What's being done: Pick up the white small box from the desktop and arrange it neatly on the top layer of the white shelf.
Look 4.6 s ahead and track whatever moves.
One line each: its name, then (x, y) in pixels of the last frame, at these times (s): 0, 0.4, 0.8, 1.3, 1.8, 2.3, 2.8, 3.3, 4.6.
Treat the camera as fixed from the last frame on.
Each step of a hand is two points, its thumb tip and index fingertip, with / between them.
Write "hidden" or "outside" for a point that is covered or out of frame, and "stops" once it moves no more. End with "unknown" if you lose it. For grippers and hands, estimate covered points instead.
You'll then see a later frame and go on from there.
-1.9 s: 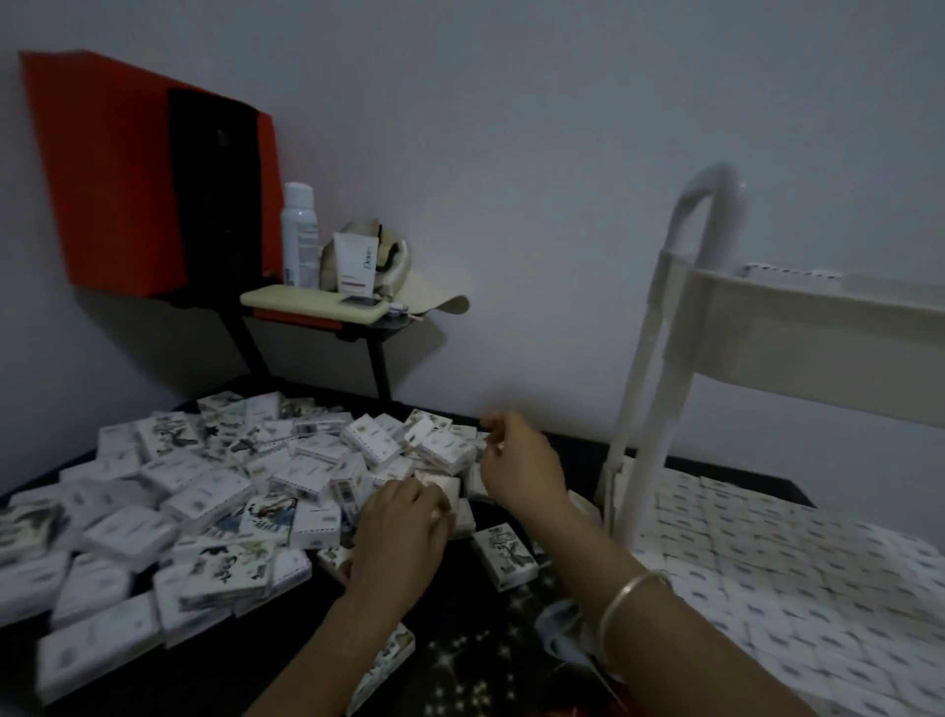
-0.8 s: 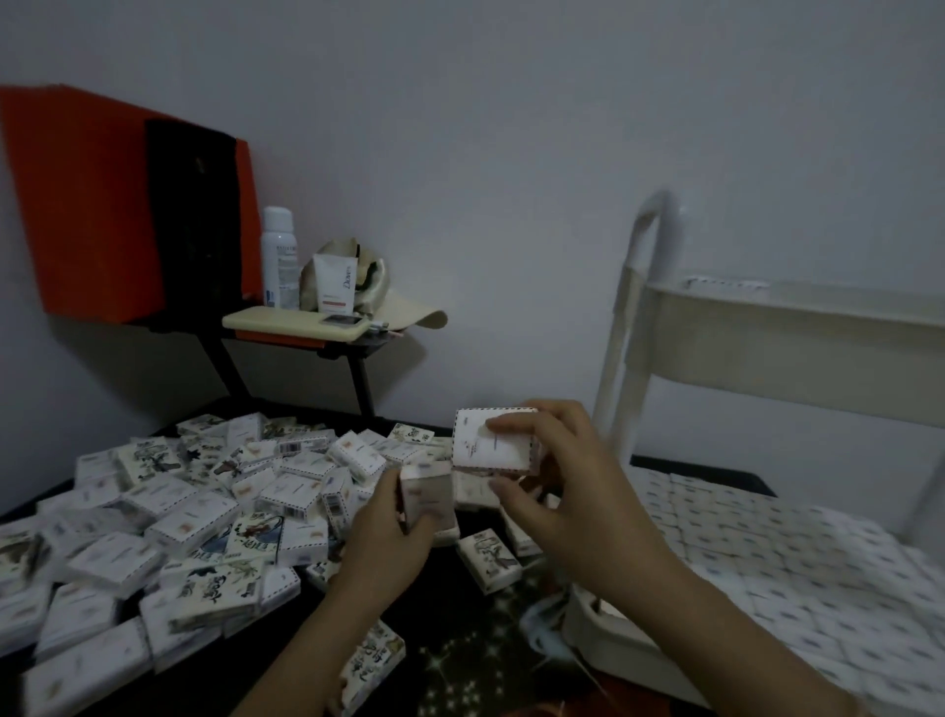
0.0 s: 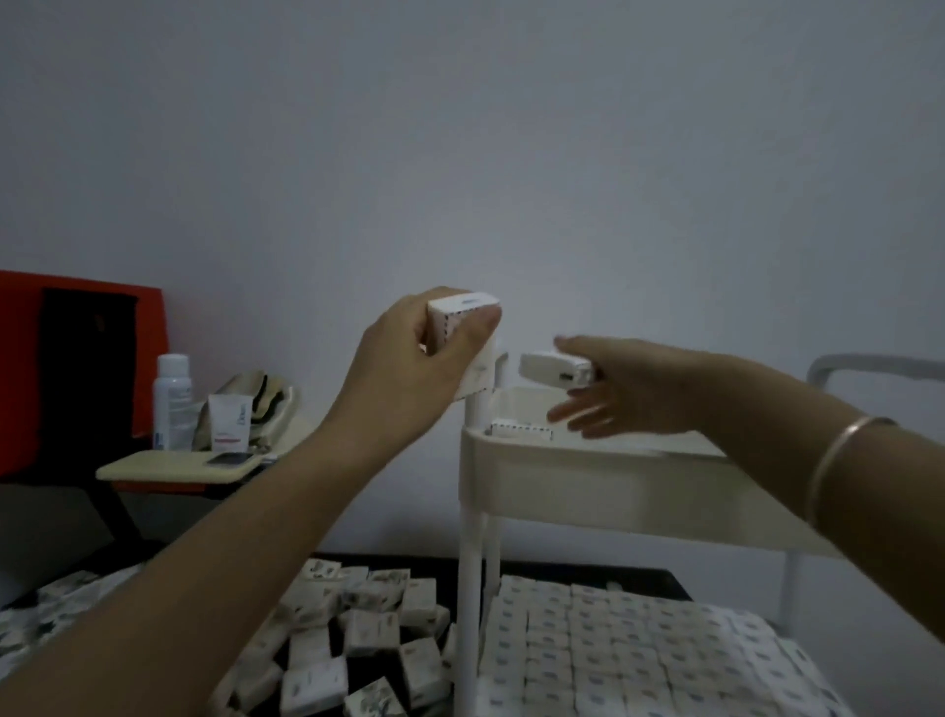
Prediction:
small white box with striped edges: (465, 340) (513, 299) (538, 386) (522, 413) stops
small white box with striped edges: (555, 370) (534, 395) (561, 363) (573, 348) (542, 400) (520, 408) hidden hidden hidden
small white box with striped edges: (314, 687) (314, 687) (314, 687) (314, 687) (314, 687) (314, 687) (314, 687) outside (221, 668)
small white box with striped edges: (371, 633) (371, 633) (371, 633) (371, 633) (371, 633) (371, 633) (371, 633) (369, 630) (354, 645)
left hand: (491, 299)/(496, 309) (532, 270)/(514, 264) (545, 360)/(550, 340) (528, 410)/(533, 405) (493, 370)/(525, 404) (405, 381)/(424, 368) outside/(319, 693) outside/(310, 679) (227, 661)/(266, 614)
right hand: (553, 340)/(550, 393) (532, 366)/(533, 416) (552, 335)/(542, 383) (584, 313)/(563, 357) (523, 375)/(532, 387) (529, 380)/(512, 406) (423, 434)/(395, 412) (378, 663)/(377, 611) (332, 665)/(340, 616)

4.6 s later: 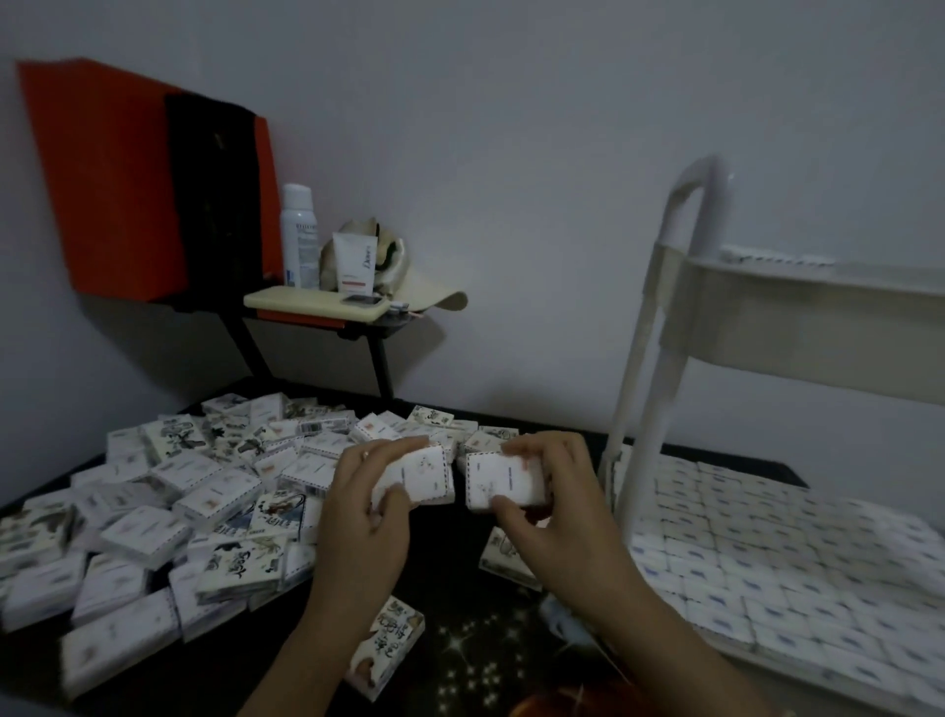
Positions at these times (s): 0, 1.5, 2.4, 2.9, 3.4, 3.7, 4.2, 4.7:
small white box with striped edges: (413, 478) (733, 248) hidden hidden hidden hidden hidden hidden
small white box with striped edges: (505, 480) (784, 229) (724, 243) stops
small white box with striped edges: (553, 514) (553, 514) (553, 514) (560, 527) (458, 558) (454, 556) (463, 544) (461, 471)
small white box with striped edges: (585, 503) (585, 503) (585, 503) (585, 503) (585, 503) (499, 532) (509, 529) (548, 484)
left hand: (398, 476)/(434, 440) (719, 242)/(736, 241) (533, 410)/(562, 421) (569, 539)/(570, 515) (475, 556)/(468, 472) (477, 574)/(457, 500) (484, 566)/(473, 491) (453, 456)/(488, 418)
right hand: (494, 493)/(503, 452) (792, 208)/(788, 186) (746, 207)/(737, 177) (614, 382)/(569, 342) (527, 507)/(511, 448) (488, 530)/(521, 511) (495, 529)/(514, 495) (547, 476)/(557, 423)

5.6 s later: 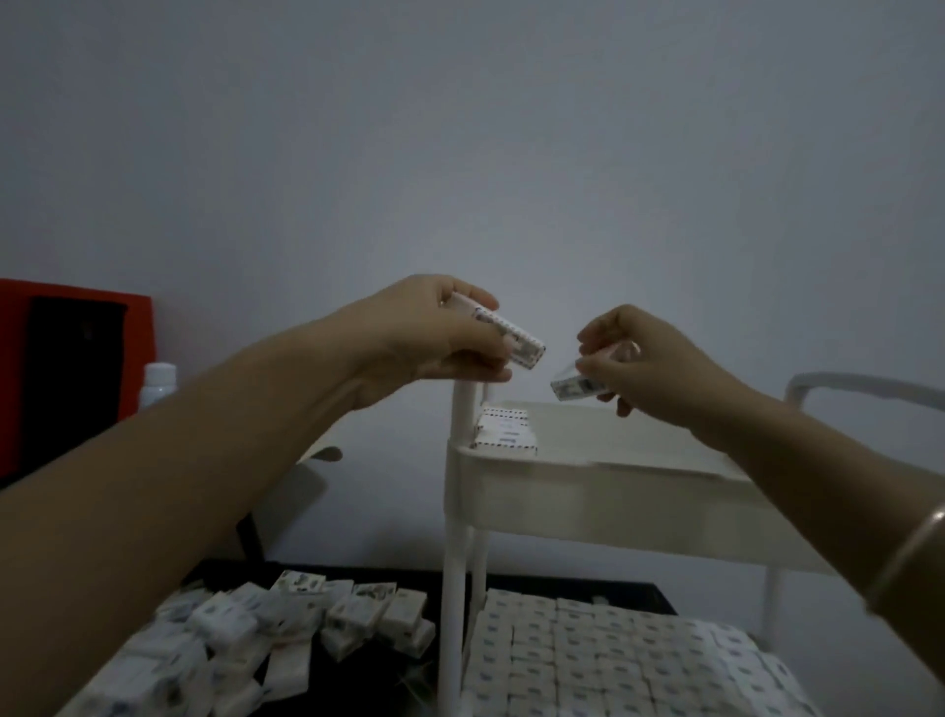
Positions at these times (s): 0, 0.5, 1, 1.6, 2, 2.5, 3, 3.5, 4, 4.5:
small white box with striped edges: (498, 331) (528, 366) (503, 399) (504, 415) hidden hidden hidden hidden hidden hidden
small white box with striped edges: (591, 375) (604, 405) (571, 394) (508, 407) hidden hidden hidden hidden hidden hidden
left hand: (512, 357)/(504, 315) (553, 375)/(527, 347) (549, 414)/(510, 390) (510, 320)/(515, 325) (391, 410)/(398, 399) (317, 596)/(325, 583) (331, 578)/(339, 568) (354, 607)/(353, 631) (332, 599)/(354, 588) (275, 715)/(303, 645)
right hand: (578, 359)/(582, 343) (609, 394)/(602, 366) (572, 385)/(568, 357) (528, 400)/(506, 405) (550, 387)/(515, 358) (311, 543)/(287, 523) (356, 584)/(372, 575) (355, 657)/(373, 654) outside/(351, 677) outside

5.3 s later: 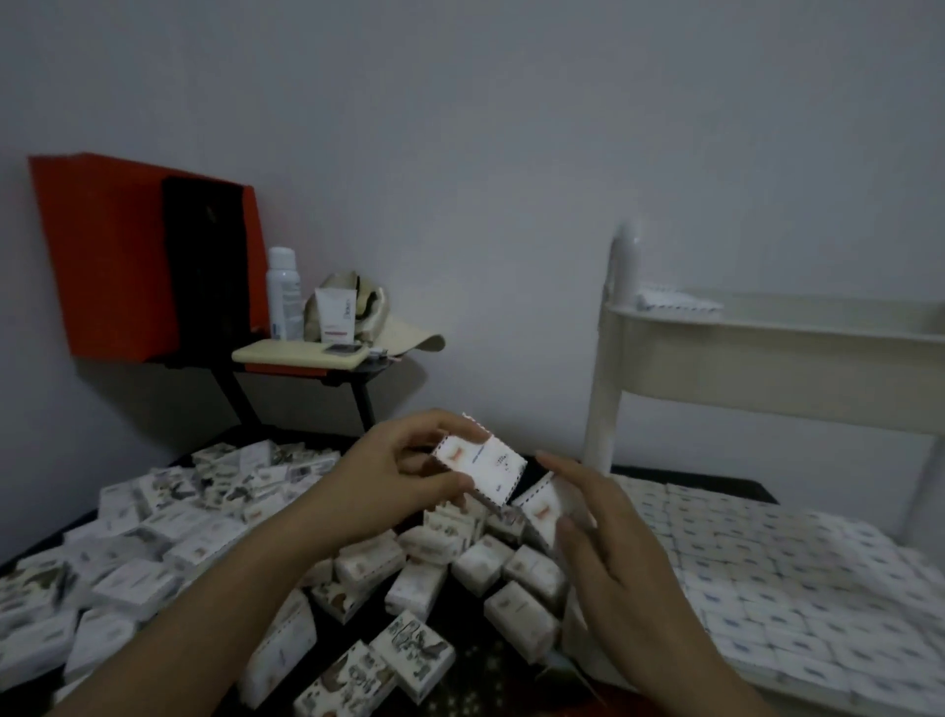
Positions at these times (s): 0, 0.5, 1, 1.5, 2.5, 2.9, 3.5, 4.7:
small white box with striped edges: (480, 461) (629, 258) (666, 204) (651, 233) (631, 285) (637, 291) (635, 288) hidden
small white box with striped edges: (552, 510) (850, 168) (693, 290) (687, 276) (673, 279) (662, 286) (639, 283) hidden
left hand: (471, 480)/(487, 441) (596, 279)/(645, 229) (679, 182)/(667, 166) (657, 213)/(659, 202) (634, 276)/(634, 269) (639, 246)/(650, 281) (590, 189)/(627, 178) (441, 543)/(434, 503)
right hand: (555, 511)/(528, 460) (788, 190)/(823, 127) (682, 263)/(677, 293) (679, 251)/(657, 285) (673, 280)/(678, 265) (667, 292)/(663, 291) (690, 309)/(665, 271) (481, 558)/(513, 525)

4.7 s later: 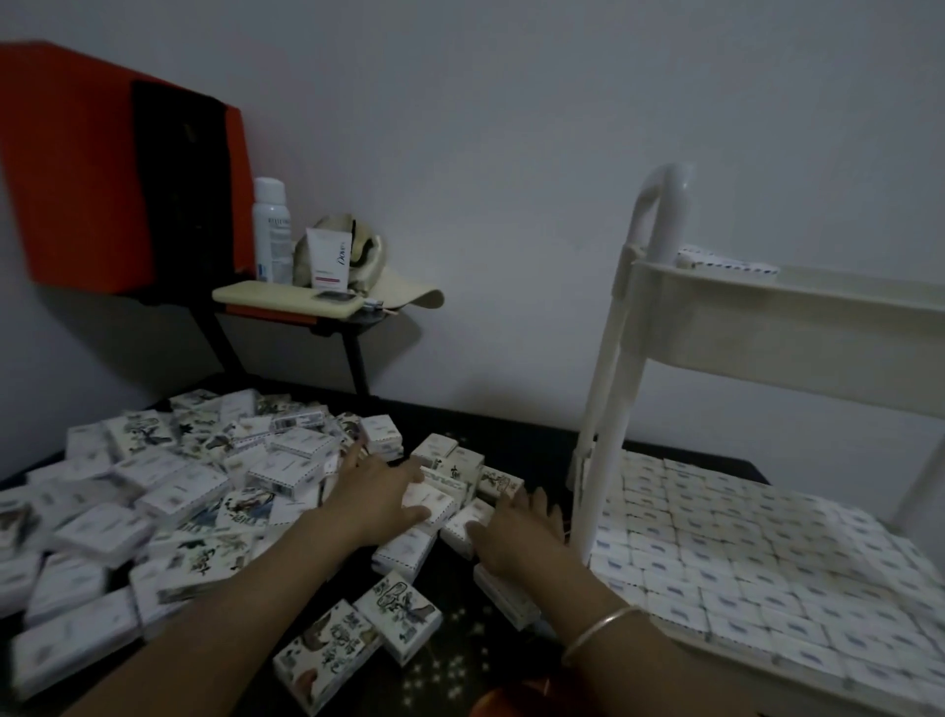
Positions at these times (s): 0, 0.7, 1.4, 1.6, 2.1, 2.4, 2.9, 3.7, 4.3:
small white box with striped edges: (428, 504) (419, 441) (705, 266) (764, 202) (833, 114) (752, 245) hidden hidden hidden
small white box with striped edges: (470, 526) (471, 500) outside outside outside (846, 243) (755, 292) (761, 272) (819, 284)
left hand: (431, 505)/(425, 465) (431, 453)/(447, 414) (700, 260)/(732, 179) (763, 185)/(793, 169) (784, 38)/(783, 38) (729, 206)/(714, 211) (709, 271)/(687, 263) (712, 265)/(691, 268) (778, 203)/(832, 218)
right hand: (472, 522)/(506, 491) (470, 500)/(461, 441) outside outside (866, 91)/(863, 87) (758, 227)/(782, 226) (701, 261)/(699, 266) (757, 236)/(709, 262) (786, 230)/(785, 252)

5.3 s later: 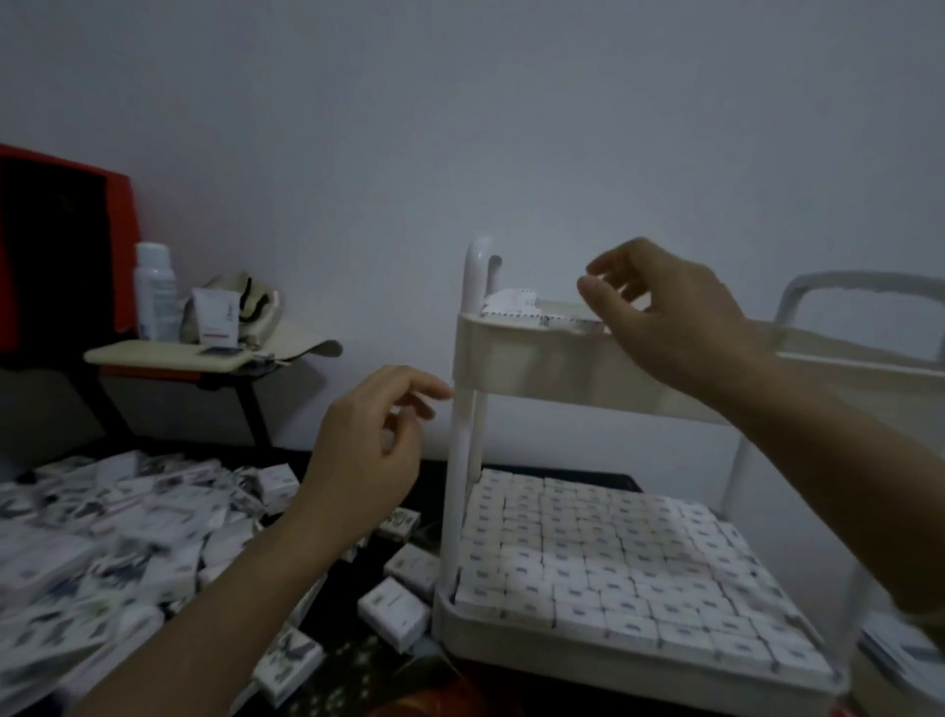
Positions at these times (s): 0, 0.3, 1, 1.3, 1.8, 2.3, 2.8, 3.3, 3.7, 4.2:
small white box with striped edges: (394, 612) (394, 612) (330, 632) (324, 611) (322, 492) (446, 233) (564, 188) (586, 260) (580, 300) hidden
small white box with striped edges: (415, 569) (415, 569) (381, 566) (357, 528) (407, 451) (635, 218) (567, 312) (570, 323) (566, 323) hidden
left hand: (409, 402)/(447, 397) (362, 586)/(409, 566) (358, 654)/(350, 599) (370, 644)/(351, 572) (360, 510)/(367, 454) (464, 260)/(459, 199) (536, 213)/(557, 181) (587, 275)/(583, 239) (547, 280)/(584, 307) (275, 404)/(321, 410)
right hand: (578, 271)/(585, 264) (440, 467)/(417, 459) (399, 573)/(406, 546) (340, 552)/(367, 498) (403, 409)/(386, 402) (650, 190)/(658, 168) (581, 308)/(574, 299) (588, 288)/(573, 313) (601, 256)/(587, 271) (350, 510)/(331, 516)

